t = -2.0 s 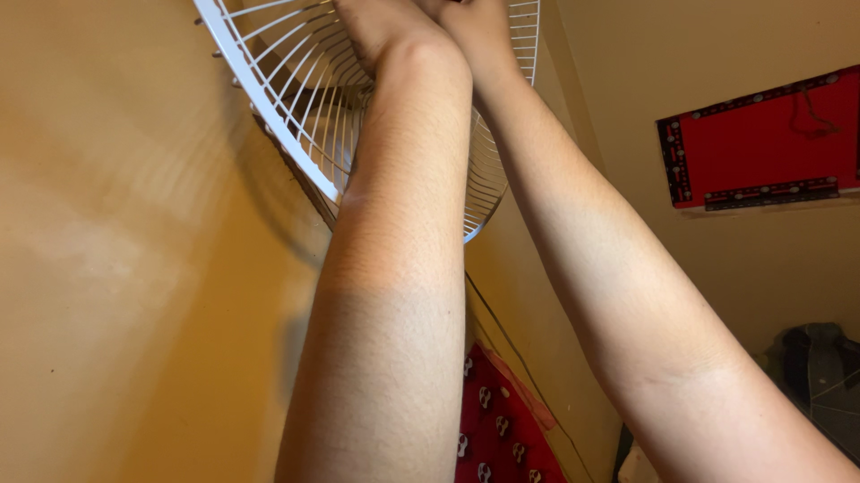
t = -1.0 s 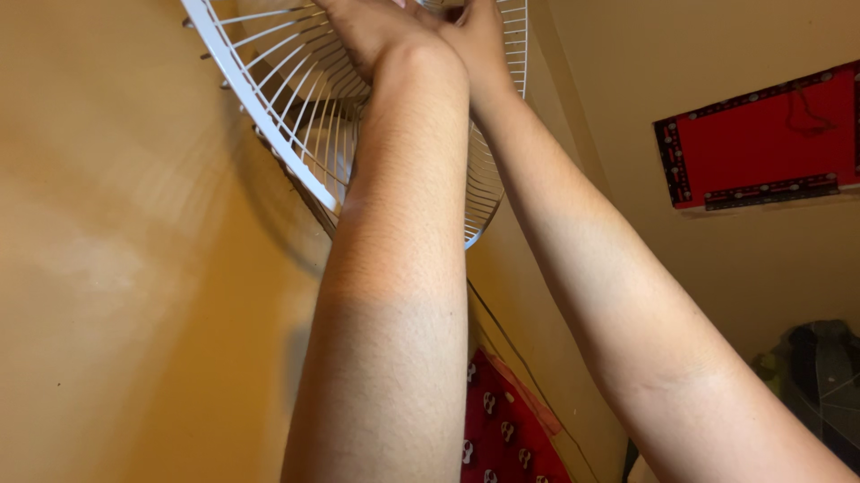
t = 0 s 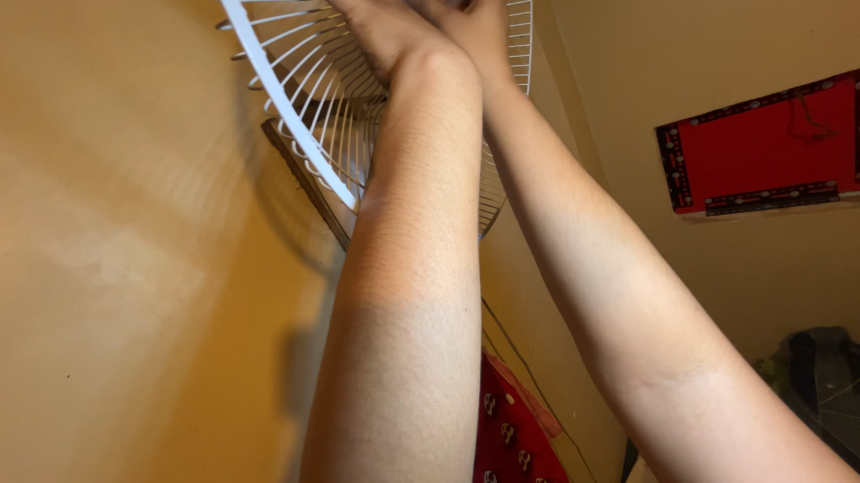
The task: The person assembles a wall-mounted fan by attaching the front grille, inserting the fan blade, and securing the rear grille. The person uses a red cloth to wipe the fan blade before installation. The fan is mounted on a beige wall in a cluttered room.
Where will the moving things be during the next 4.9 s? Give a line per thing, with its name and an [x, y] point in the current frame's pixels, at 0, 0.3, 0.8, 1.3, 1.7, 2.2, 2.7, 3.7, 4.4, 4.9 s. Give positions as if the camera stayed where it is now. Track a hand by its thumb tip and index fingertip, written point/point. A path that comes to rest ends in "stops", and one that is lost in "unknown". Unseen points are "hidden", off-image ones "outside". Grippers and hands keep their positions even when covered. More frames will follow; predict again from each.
white wire rear fan grille: hidden hidden hidden [359, 71] [357, 78] [379, 79] [377, 78] [387, 54] stops
right hand: [417, 1]/outside [414, 1]/outside [418, 13]/[423, 11] [417, 8]/outside [401, 3]/outside [421, 8]/outside [417, 3]/outside outside outside outside

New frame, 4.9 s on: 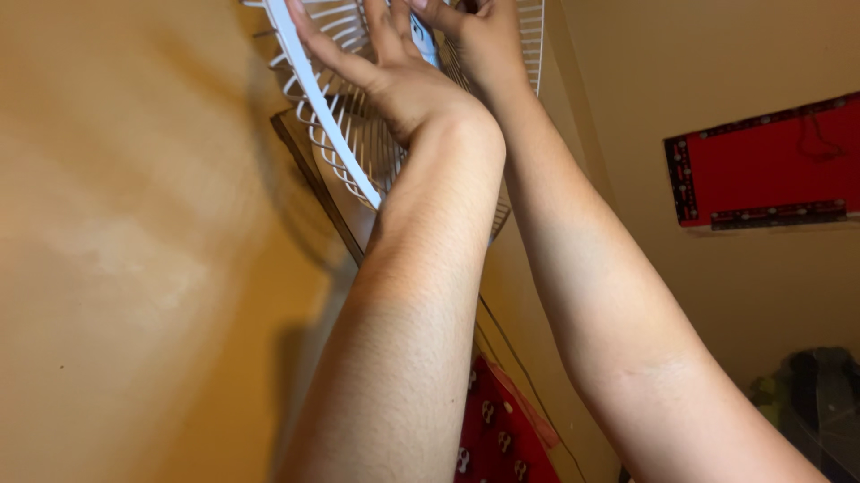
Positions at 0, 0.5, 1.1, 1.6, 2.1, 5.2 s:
white wire rear fan grille: [400, 67] [411, 64] [413, 58] [416, 55] [416, 60] [397, 67]
left hand: [407, 194]/[409, 58] [411, 182]/[418, 34] [421, 173]/[422, 34] [418, 176]/[414, 43] [415, 173]/[417, 44] [395, 208]/[407, 62]
right hand: outside outside outside outside [422, 6]/outside outside/[422, 4]

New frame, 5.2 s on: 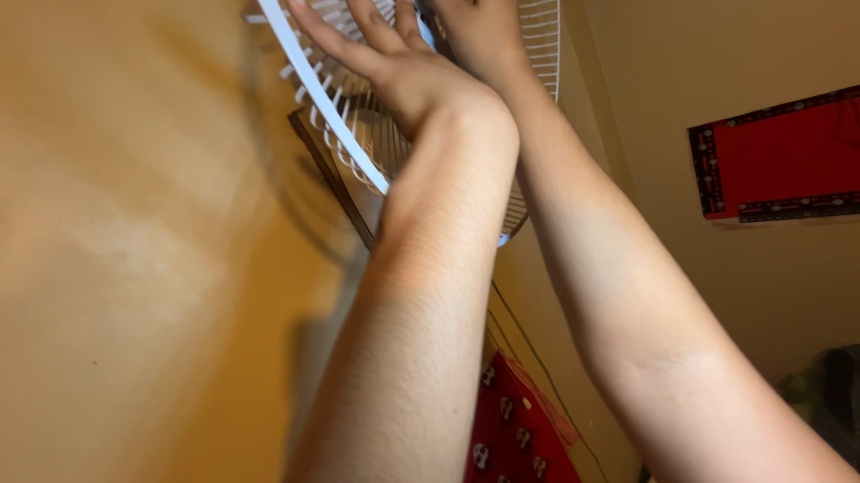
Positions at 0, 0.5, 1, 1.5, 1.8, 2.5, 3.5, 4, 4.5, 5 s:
white wire rear fan grille: [410, 60] [431, 63] [424, 58] [452, 109] [487, 125] [496, 113] hidden hidden hidden hidden
left hand: [408, 207]/[420, 54] [425, 190]/[434, 52] [427, 175]/[433, 46] [495, 166]/[492, 95] [456, 142]/[405, 104] [458, 191]/[377, 90] unknown

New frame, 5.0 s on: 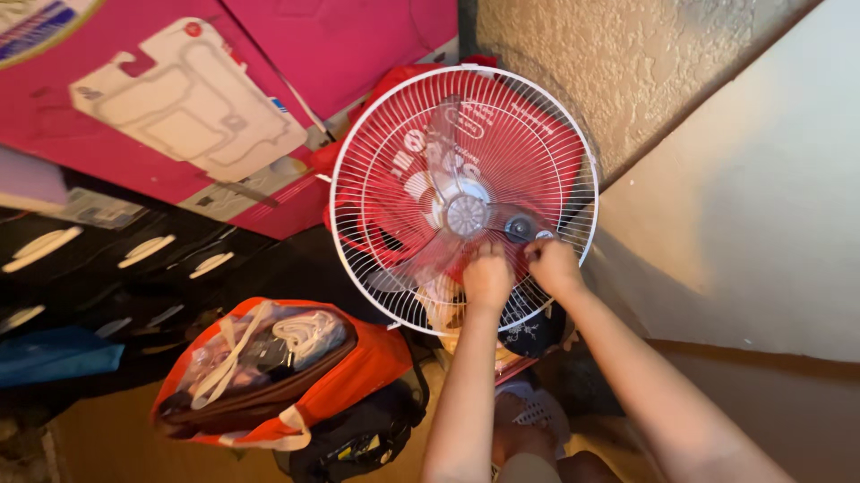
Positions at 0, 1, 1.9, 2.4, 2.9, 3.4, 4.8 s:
clear three-blade fan propeller: [465, 215] [465, 196] [533, 186] outside hidden hidden hidden
dark blue blade cap: [519, 228] [515, 214] [597, 242] outside hidden hidden hidden
left hand: [501, 259]/[496, 247] [485, 238]/[477, 231] [539, 233]/[502, 213] [761, 291]/[696, 214] outside unknown
right hand: [532, 251]/[528, 246] [520, 242]/[517, 234] [585, 233]/[589, 238] [724, 246]/[775, 209] outside unknown

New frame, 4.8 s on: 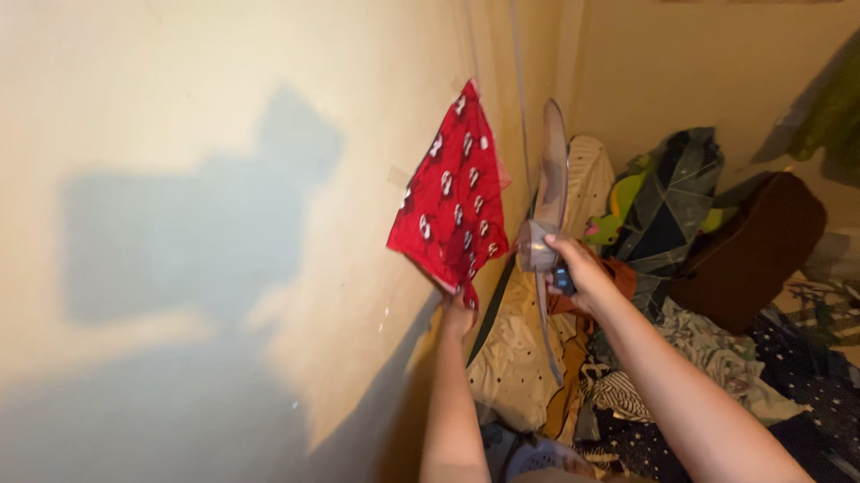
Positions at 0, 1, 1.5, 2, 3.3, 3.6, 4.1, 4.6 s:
clear three-blade fan propeller: [539, 246] [542, 266] [533, 266] [524, 288] [553, 271] [537, 267] [537, 240] [537, 251]
dark blue blade cap: [563, 278] [583, 294] hidden hidden hidden hidden hidden hidden
red patterned cloth: [451, 201] [459, 200] [448, 188] [455, 190] [458, 192] [453, 186] [459, 183] [451, 178]
left hand: [482, 312]/[462, 280] [473, 250]/[472, 249] [498, 248]/[493, 251] [476, 258]/[473, 244] [466, 257]/[458, 236] [492, 254]/[486, 235] [481, 249]/[479, 244] [530, 271]/[516, 242]
right hand: [552, 236]/[548, 246] [567, 256]/[561, 273] [514, 246]/[518, 232] [517, 230]/[518, 230] [551, 221]/[548, 215] [529, 217]/[524, 209] [548, 192]/[538, 209] [536, 221]/[537, 223]

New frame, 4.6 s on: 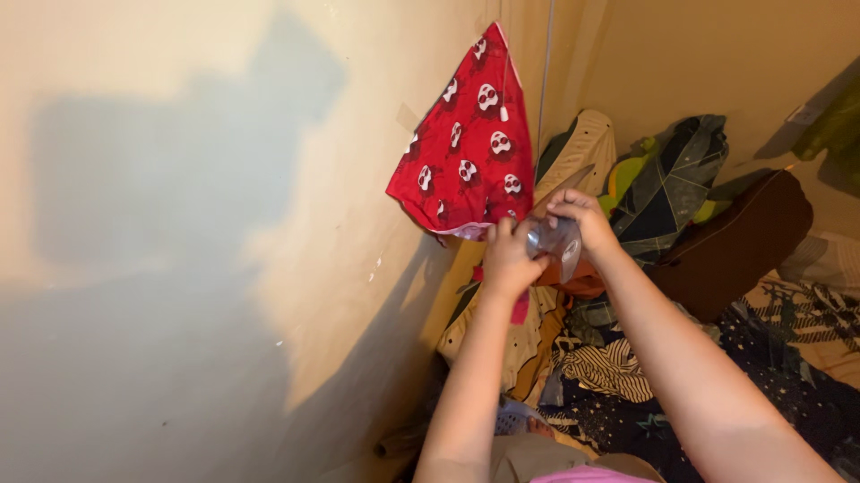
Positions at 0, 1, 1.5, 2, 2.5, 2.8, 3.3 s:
clear three-blade fan propeller: [551, 239] [526, 249] [528, 251] [540, 240] [580, 242] [574, 227] [595, 209]
left hand: [541, 259]/[530, 227] [503, 270]/[500, 249] [478, 259]/[479, 252] [492, 226]/[493, 230] [467, 229]/[472, 232] [480, 233]/[483, 234] [500, 238]/[503, 238]
right hand: [553, 208]/[553, 209] [524, 246]/[538, 242] [520, 260]/[538, 239] [536, 256]/[536, 247] [576, 260]/[575, 252] [564, 239]/[589, 225] [614, 219]/[610, 210]

